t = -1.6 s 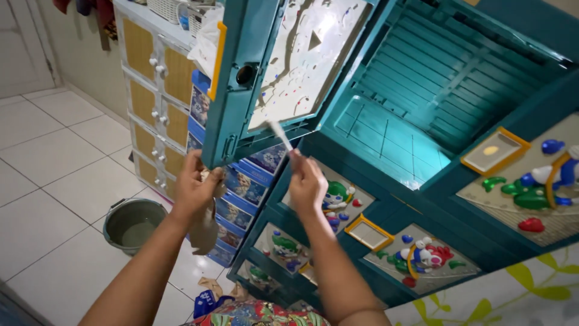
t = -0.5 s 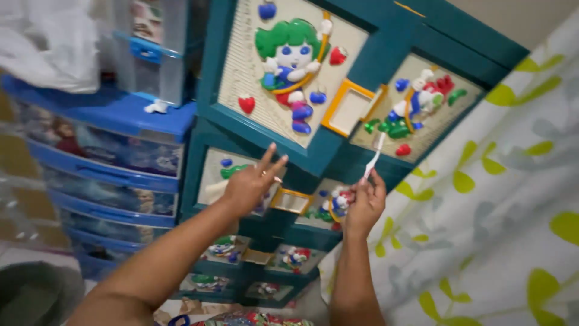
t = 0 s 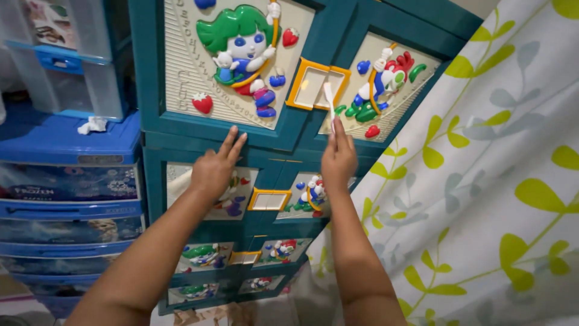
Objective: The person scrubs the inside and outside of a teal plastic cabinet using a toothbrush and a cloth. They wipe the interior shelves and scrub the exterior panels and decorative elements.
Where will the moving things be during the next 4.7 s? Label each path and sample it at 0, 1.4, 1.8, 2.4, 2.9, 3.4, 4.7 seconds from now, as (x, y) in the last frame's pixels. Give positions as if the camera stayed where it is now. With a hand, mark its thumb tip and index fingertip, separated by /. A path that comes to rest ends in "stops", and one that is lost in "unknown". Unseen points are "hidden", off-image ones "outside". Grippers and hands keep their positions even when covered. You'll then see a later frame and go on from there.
white and pink toothbrush: (332, 110) (318, 128) (288, 129) (281, 112) (275, 102) (288, 110) (264, 106)
beige cloth: (179, 186) (174, 184) (173, 182) (170, 184) (169, 182) (156, 185) (107, 175)
left hand: (235, 158)/(244, 135) (229, 158)/(233, 132) (227, 157)/(230, 131) (222, 160)/(231, 132) (226, 158)/(228, 130) (216, 154)/(211, 130) (175, 147)/(173, 124)
right hand: (332, 136)/(338, 118) (318, 159)/(318, 133) (291, 155)/(290, 134) (285, 136)/(285, 116) (284, 130)/(280, 108) (302, 140)/(293, 117) (261, 129)/(270, 110)

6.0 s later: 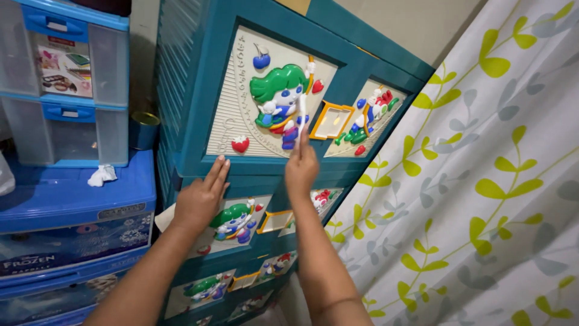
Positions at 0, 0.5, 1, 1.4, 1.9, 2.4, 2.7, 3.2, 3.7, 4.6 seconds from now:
white and pink toothbrush: (302, 119) (281, 126) (271, 92) (291, 77) (268, 83) (277, 72) (286, 70) (277, 76) (264, 96) (263, 142)
right hand: (294, 147)/(303, 127) (283, 162)/(283, 136) (291, 130)/(287, 103) (296, 117)/(294, 85) (286, 120)/(276, 92) (291, 115)/(283, 83) (296, 112)/(290, 80) (290, 119)/(282, 88) (279, 134)/(271, 104) (272, 172)/(267, 145)

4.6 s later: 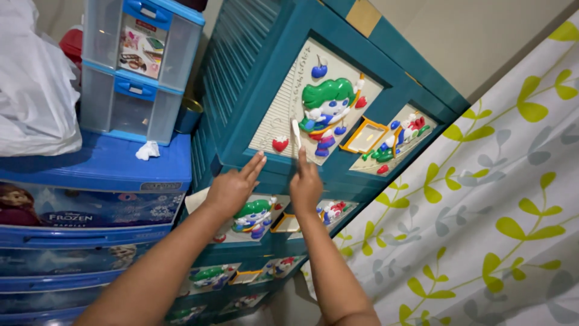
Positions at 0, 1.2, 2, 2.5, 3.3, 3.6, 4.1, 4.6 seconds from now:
white and pink toothbrush: (299, 141) (307, 170) (299, 167) (296, 166) (304, 170) (304, 173) (303, 173) (299, 163)
beige cloth: (196, 200) (254, 236) (239, 234) (218, 244) (191, 251) (185, 255) (187, 257) (206, 248)
left hand: (255, 184)/(263, 160) (263, 232)/(257, 217) (251, 230)/(243, 215) (231, 240)/(222, 222) (207, 245)/(199, 226) (202, 251)/(196, 229) (204, 255)/(198, 232) (220, 244)/(214, 225)
right hand: (301, 171)/(302, 144) (300, 194)/(309, 177) (302, 185)/(304, 173) (300, 186)/(302, 174) (300, 187)/(307, 176) (299, 189)/(307, 179) (299, 190)/(305, 179) (297, 183)/(301, 172)

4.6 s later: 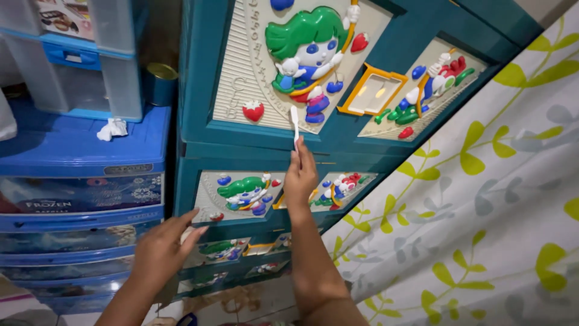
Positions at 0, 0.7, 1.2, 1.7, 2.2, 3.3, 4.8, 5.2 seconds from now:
white and pink toothbrush: (296, 130) (287, 122) (269, 106) (273, 114) (278, 96) (290, 87) (379, 54) (357, 49)
beige cloth: (187, 237) (200, 221) (194, 224) (163, 237) (146, 247) (133, 254) (228, 238) (229, 238)
left hand: (204, 232)/(196, 211) (215, 217)/(207, 200) (211, 219)/(201, 200) (181, 230)/(169, 209) (167, 239)/(155, 215) (155, 249)/(145, 224) (243, 235)/(236, 209) (244, 235)/(237, 209)
right hand: (295, 155)/(299, 141) (291, 147)/(294, 132) (279, 133)/(278, 115) (279, 142)/(279, 120) (284, 134)/(284, 108) (306, 126)/(298, 101) (376, 87)/(383, 64) (360, 85)/(365, 64)

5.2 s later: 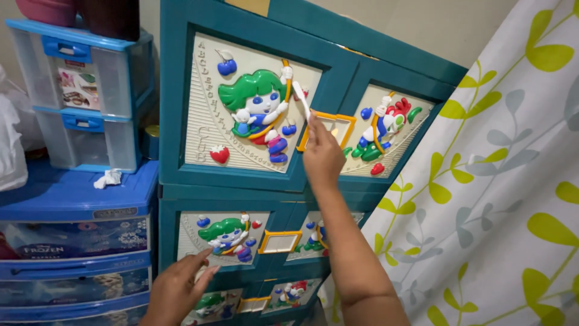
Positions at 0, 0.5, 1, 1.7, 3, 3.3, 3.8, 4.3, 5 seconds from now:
white and pink toothbrush: (305, 106) (317, 112) (305, 146) (294, 134) (269, 252) (256, 258) (253, 260) (263, 270) (300, 245)
beige cloth: (200, 273) (193, 274) (185, 274) (183, 278) (261, 314) (253, 321) (257, 318) (277, 308) (301, 295)
teal cabinet door with green-haired girl panel: (251, 105) (251, 105) (251, 105) (251, 105) (251, 105) (251, 105) (254, 108) (264, 116) hidden
left hand: (215, 270)/(210, 245) (207, 271)/(204, 247) (202, 271)/(197, 247) (201, 274)/(195, 252) (280, 253)/(280, 255) (264, 264)/(267, 269) (264, 268)/(262, 266) (272, 276)/(267, 278) (308, 253)/(306, 249)
right hand: (312, 133)/(313, 117) (321, 141)/(324, 123) (303, 169)/(308, 153) (296, 163)/(298, 145) (290, 259)/(277, 264) (305, 238)/(298, 233) (303, 149)/(337, 131) (314, 160)/(348, 140) (323, 240)/(318, 220)

